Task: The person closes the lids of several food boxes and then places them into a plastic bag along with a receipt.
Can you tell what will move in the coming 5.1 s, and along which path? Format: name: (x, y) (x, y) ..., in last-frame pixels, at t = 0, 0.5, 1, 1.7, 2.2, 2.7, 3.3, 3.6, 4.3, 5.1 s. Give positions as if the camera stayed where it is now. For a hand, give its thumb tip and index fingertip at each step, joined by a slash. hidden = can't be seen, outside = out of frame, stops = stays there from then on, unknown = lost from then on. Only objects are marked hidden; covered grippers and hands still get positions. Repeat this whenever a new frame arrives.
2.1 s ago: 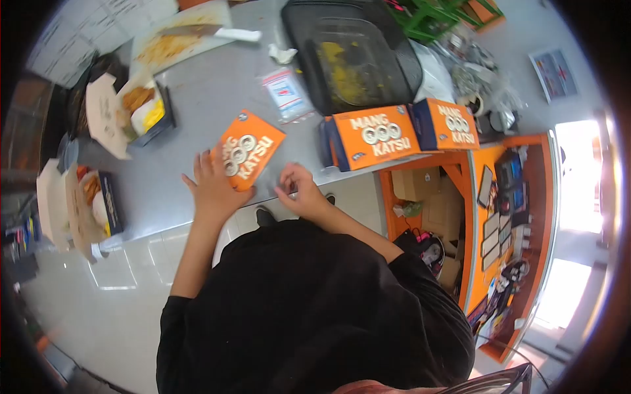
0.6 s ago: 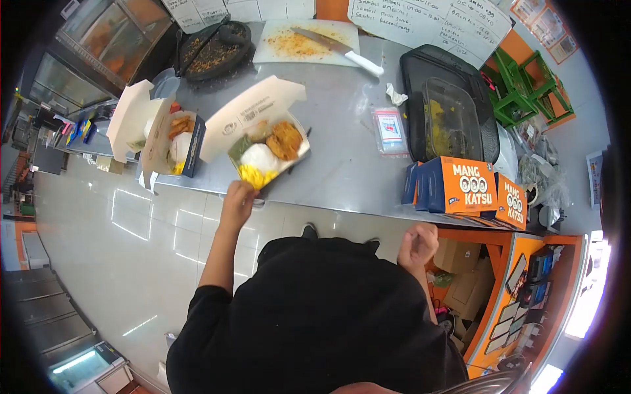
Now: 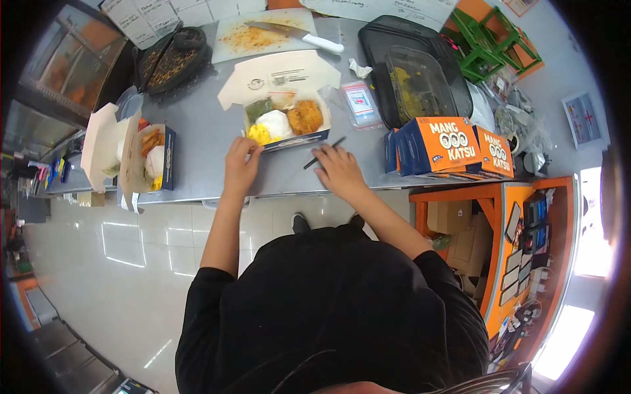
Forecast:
orange Mang Katsu food box: (286, 120) (281, 133) (280, 130) (282, 130) (284, 138) (292, 132) (289, 135) (288, 132) (316, 159) (334, 154)
black pen: (324, 153) (340, 120) stops
left hand: (262, 149)/(256, 148) (240, 155)/(228, 146) (243, 136)/(241, 136) (257, 122)/(237, 116) (268, 144)/(241, 137) (270, 134)/(243, 123) (279, 163)/(270, 126) (271, 159)/(274, 128) (304, 195)/(316, 186) (331, 182)/(335, 173)
right hand: (321, 173)/(319, 151) (338, 119)/(338, 100) (314, 75)/(316, 76) (305, 128)/(315, 113) (304, 131)/(319, 113) (310, 117)/(320, 105) (314, 158)/(302, 133) (314, 151)/(302, 135) (361, 184)/(352, 170) (515, 159)/(510, 164)

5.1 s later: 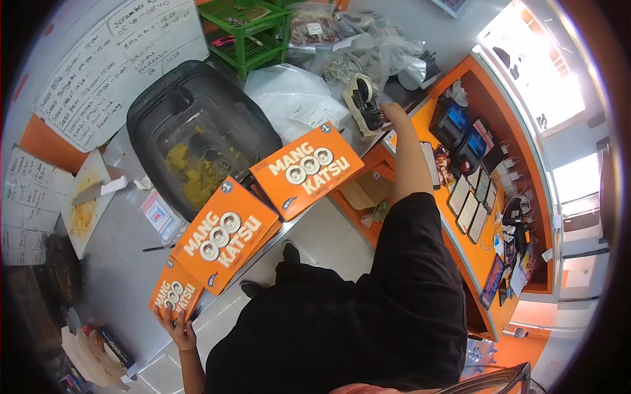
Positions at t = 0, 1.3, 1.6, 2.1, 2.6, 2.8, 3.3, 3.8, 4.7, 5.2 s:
orange Mang Katsu food box: (175, 292) (171, 284) (175, 281) (182, 274) (171, 288) (170, 289) (164, 294) (180, 289) (178, 310) (178, 310)
orange Mang Katsu food box: (110, 350) (110, 350) (110, 350) (110, 350) (110, 350) (110, 350) (139, 354) (142, 323) (153, 298) (154, 302)
left hand: (187, 319)/(183, 311) (188, 310)/(182, 298) (183, 313)/(181, 304) (182, 314)/(171, 303) (157, 331)/(145, 326) (128, 364)/(132, 370) (154, 378)/(147, 369) (146, 359)/(141, 337) (141, 314)/(128, 298) (135, 319)/(122, 307)
right hand: (378, 103)/(377, 111) (420, 167)/(419, 156) (182, 339)/(154, 308) (190, 305)/(185, 280) (198, 298)/(198, 273) (205, 301)/(200, 278) (163, 341)/(149, 335) (180, 308)/(169, 291) (164, 303)/(163, 271) (166, 315)/(175, 290)

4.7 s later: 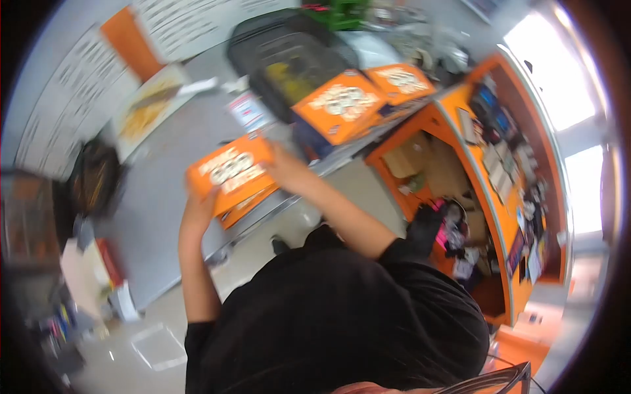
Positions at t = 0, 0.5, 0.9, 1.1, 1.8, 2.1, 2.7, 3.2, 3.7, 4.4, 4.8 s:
orange Mang Katsu food box: (233, 173) (241, 177) (237, 174) (237, 176) (234, 169) (242, 172) (262, 169) hidden hidden (263, 163) (236, 169)
left hand: (215, 183)/(202, 168) (205, 187)/(186, 181) (202, 183)/(190, 176) (203, 189)/(190, 176) (226, 206)/(226, 178) (236, 215)/(240, 194) (238, 216)/(242, 200) (300, 154)/(297, 131) (301, 149)/(297, 129) (239, 220)/(231, 202) (247, 211)/(242, 198)
right hand: (258, 165)/(266, 135) (268, 166)/(282, 146) (268, 152)/(278, 144) (265, 159)/(271, 150) (261, 187)/(248, 170) (268, 190)/(253, 175) (453, 92)/(456, 87) (428, 70)/(428, 77) (438, 85)/(437, 88) (466, 100)/(463, 95) (344, 143)/(332, 121)

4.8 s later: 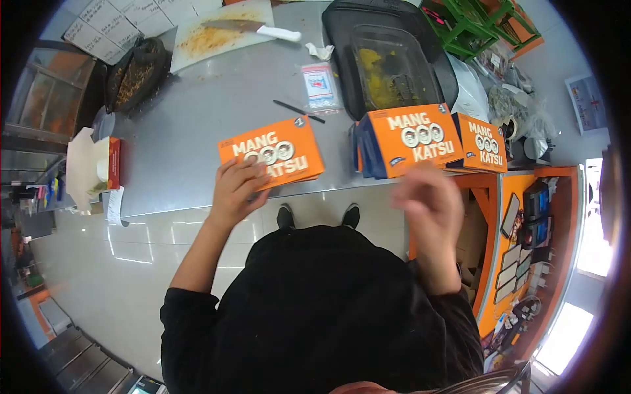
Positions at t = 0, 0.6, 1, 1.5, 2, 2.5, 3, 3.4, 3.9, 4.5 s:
orange Mang Katsu food box: (271, 155) (285, 151) (285, 152) (279, 153) (274, 159) stops
pack of clear plastic bags: (387, 163) (387, 163) (387, 163) (387, 163) (387, 163) (387, 163) (392, 161) (390, 159) (394, 150) (396, 161)
left hand: (264, 191)/(266, 178) (268, 189)/(271, 168) (270, 194)/(277, 170) (331, 214)/(319, 214) (424, 250)/(425, 247) (369, 193)/(369, 191) (367, 175)/(367, 170) (370, 167)/(368, 165) (386, 135)/(382, 131) (373, 174)/(368, 165)
right hand: (400, 208)/(403, 171) (284, 187)/(299, 161) (288, 186)/(311, 166) (481, 384)/(505, 369) (501, 371)/(509, 367) (368, 277)/(370, 273) (361, 272)/(362, 267) (364, 270)/(364, 266) (364, 274)/(364, 269) (367, 286)/(365, 284)

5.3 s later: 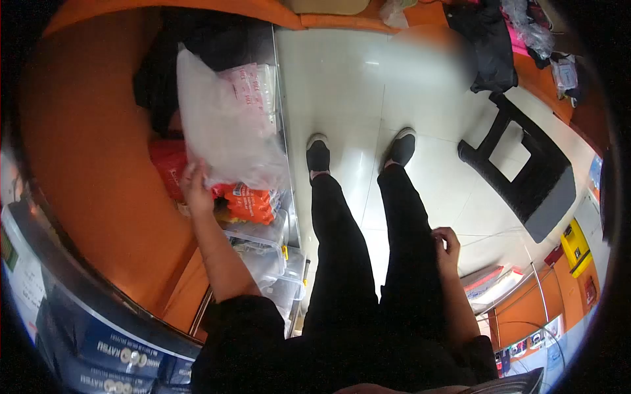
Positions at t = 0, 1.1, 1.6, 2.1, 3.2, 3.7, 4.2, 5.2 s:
pack of clear plastic bags: (225, 123) hidden outside outside (401, 288) (369, 287) (326, 254) (372, 333)

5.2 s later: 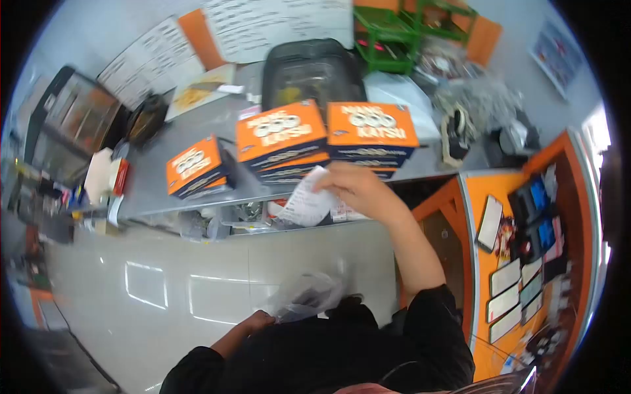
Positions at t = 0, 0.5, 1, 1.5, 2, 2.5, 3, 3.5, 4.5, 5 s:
pack of clear plastic bags: (308, 295) (283, 305) (270, 304) (246, 297) (259, 232) (436, 224) (538, 72) (484, 61) (451, 84) (496, 81)
white paper receipt: (309, 199) (213, 136) (210, 129) stops
left hand: (273, 319)/(268, 326) (277, 330)/(277, 336) (275, 311)/(279, 315) (222, 318)/(224, 325) (255, 276)/(258, 269) (363, 250)/(378, 232) (458, 28)/(442, 16) (455, 43)/(460, 49) (454, 104)/(449, 63) (462, 96)/(453, 91)
right hand: (328, 191)/(320, 189) (196, 118)/(194, 126) (203, 117)/(203, 108) (261, 293)/(260, 287) (130, 238)/(134, 256) unknown

